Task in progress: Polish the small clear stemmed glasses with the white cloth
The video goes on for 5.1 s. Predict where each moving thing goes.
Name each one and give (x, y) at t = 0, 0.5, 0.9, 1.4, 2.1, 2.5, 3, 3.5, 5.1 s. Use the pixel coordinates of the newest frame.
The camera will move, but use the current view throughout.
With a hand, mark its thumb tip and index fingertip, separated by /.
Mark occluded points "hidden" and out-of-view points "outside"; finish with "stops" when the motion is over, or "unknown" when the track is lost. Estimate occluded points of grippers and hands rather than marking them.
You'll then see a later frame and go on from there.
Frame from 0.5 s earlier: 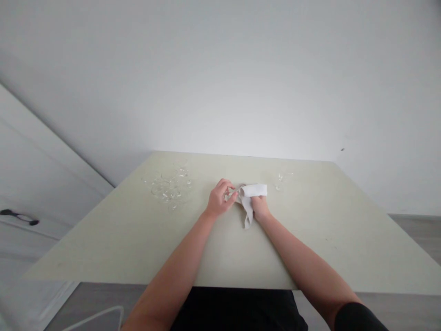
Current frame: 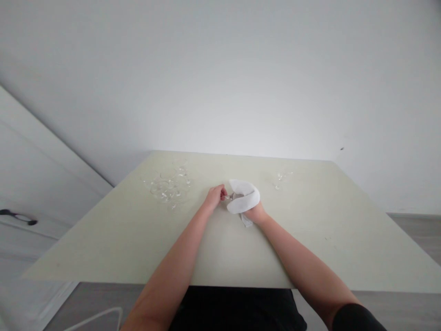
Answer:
right hand: (234, 208)/(236, 193) (241, 198)/(234, 190) (232, 205)/(229, 195) (235, 205)/(235, 196) (236, 204)/(237, 197) (238, 198)/(233, 195) (236, 211)/(232, 202) (238, 198)/(234, 197) (237, 208)/(236, 201)

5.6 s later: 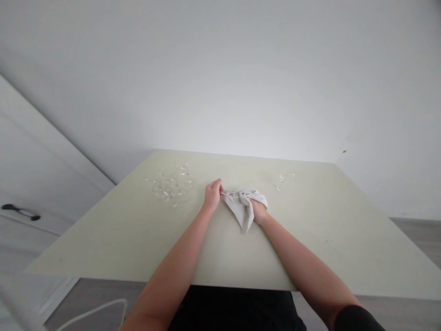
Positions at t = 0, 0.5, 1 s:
white cloth: (245, 205) (256, 198) (249, 209)
small clear stemmed glass: (234, 196) (250, 190) (235, 192)
left hand: (220, 179)/(220, 191) (244, 198)/(239, 199) (239, 192)/(235, 184)
right hand: (242, 193)/(237, 193) (245, 189)/(244, 190) (229, 206)/(231, 207)

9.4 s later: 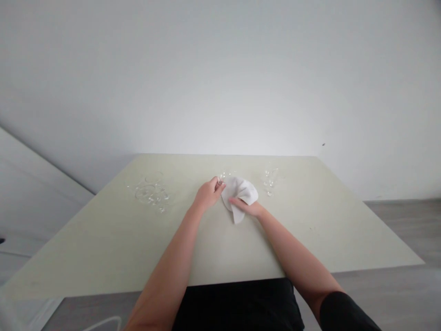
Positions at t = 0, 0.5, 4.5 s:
small clear stemmed glass: (224, 180) (229, 186) (237, 187)
left hand: (225, 186)/(222, 187) (231, 190)/(224, 186) (235, 187)/(237, 183)
right hand: (230, 201)/(231, 200) (249, 179)/(243, 181) (236, 188)/(235, 185)

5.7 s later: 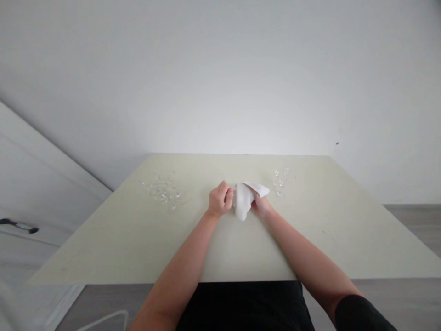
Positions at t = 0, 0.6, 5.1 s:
white cloth: (246, 197) (246, 198) (244, 208)
left hand: (233, 190)/(229, 195) (238, 192)/(235, 196) (223, 179)/(227, 187)
right hand: (247, 185)/(245, 187) (247, 186)/(245, 187) (239, 200)/(235, 193)

